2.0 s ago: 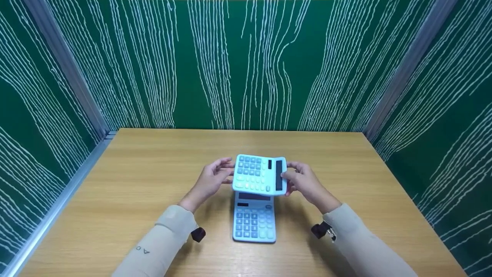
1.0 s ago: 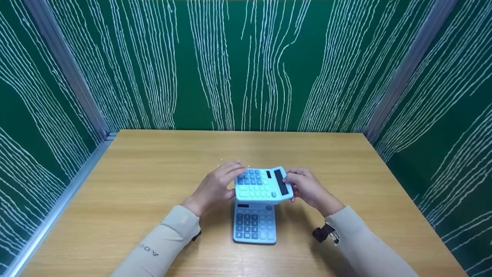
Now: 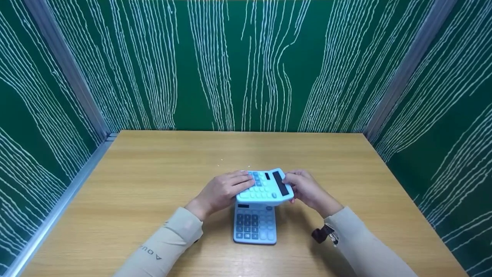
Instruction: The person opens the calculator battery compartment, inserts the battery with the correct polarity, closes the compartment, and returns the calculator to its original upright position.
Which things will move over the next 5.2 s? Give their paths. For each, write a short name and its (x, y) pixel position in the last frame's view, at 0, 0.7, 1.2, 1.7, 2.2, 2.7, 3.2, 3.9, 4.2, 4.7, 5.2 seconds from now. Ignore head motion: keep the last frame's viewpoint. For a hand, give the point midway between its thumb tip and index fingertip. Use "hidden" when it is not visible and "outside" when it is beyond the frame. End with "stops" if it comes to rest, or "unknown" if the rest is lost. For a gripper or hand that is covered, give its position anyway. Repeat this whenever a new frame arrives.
light blue calculator: (264, 186) (262, 185) (261, 184) (258, 183) (257, 183) (256, 182) (257, 179) stops
left hand: (262, 186) (260, 185) (262, 185) (261, 182) (258, 181) (257, 177) (257, 169) stops
right hand: (289, 179) (293, 167) (297, 156) (292, 165) (287, 174) (287, 173) (287, 171) (288, 169) (289, 166) (286, 167) (280, 167)

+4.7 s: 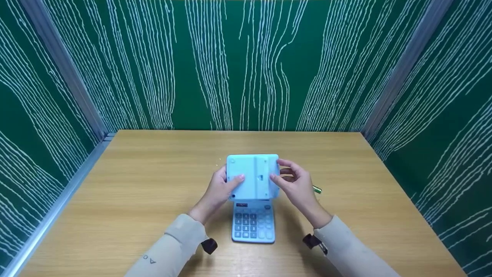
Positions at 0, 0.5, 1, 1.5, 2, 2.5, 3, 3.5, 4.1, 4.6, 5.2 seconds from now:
light blue battery cover: (265, 177) (266, 176) (267, 176) (268, 176) (270, 174) (269, 174) (275, 171) (286, 172) (291, 184) (290, 196) (289, 203)
right hand: (283, 166) (278, 167) (278, 166) (278, 167) (276, 169) (274, 173) (283, 168) (293, 170) (298, 183) (297, 195) (297, 204)

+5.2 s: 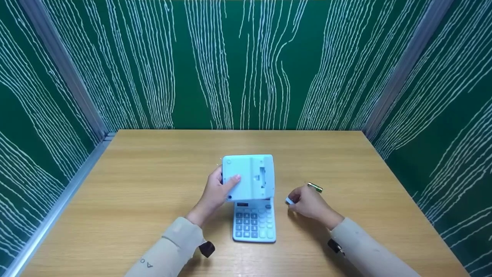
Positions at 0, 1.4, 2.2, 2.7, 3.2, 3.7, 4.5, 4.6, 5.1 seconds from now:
green and gold battery: (315, 187) (315, 187) (312, 185) (311, 184) (311, 181) (308, 176) (301, 174) (300, 175) (287, 174)
right hand: (298, 203) (318, 174) (322, 183) (321, 184) (318, 180) (316, 175) (309, 171) (307, 171) (295, 170)

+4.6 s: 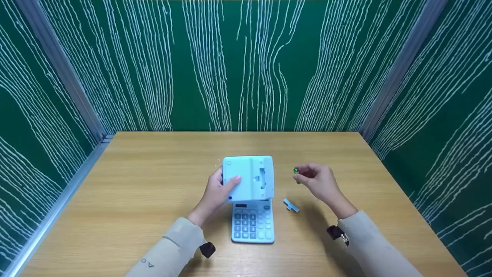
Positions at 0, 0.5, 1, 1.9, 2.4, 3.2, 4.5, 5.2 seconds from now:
green and gold battery: (297, 175) (284, 174) (274, 175) (267, 182) (266, 180) (267, 184) (262, 183) (263, 183)
right hand: (304, 171) (293, 171) (284, 170) (278, 171) (283, 165) (280, 169) (297, 193) (296, 205)

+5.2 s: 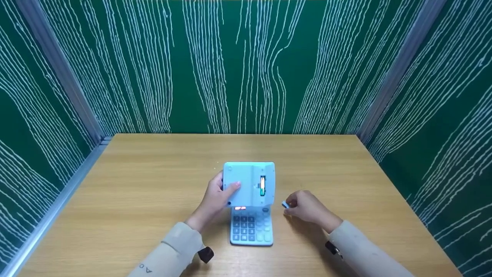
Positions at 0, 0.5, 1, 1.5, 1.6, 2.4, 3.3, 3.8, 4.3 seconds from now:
light blue battery cover: (286, 205) (285, 205) (286, 205) (285, 190) (285, 188) (274, 181) (268, 182) stops
right hand: (295, 207) (295, 207) (295, 208) (293, 192) (292, 189) (283, 181) (274, 181) stops

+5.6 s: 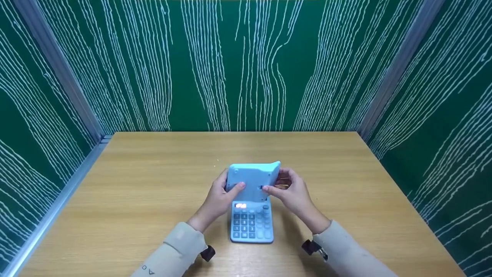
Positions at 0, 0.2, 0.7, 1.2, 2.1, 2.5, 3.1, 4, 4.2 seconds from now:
light blue calculator: (252, 182) (253, 182) (255, 179) (256, 180) (256, 184) (253, 185) (240, 186) (219, 188) (215, 192)
left hand: (253, 173) (253, 174) (258, 182) (261, 187) (264, 192) (256, 181) (233, 169) (212, 175) (208, 178)
right hand: (279, 177) (279, 177) (279, 175) (279, 176) (283, 176) (282, 176) (269, 173) (249, 181) (245, 184)

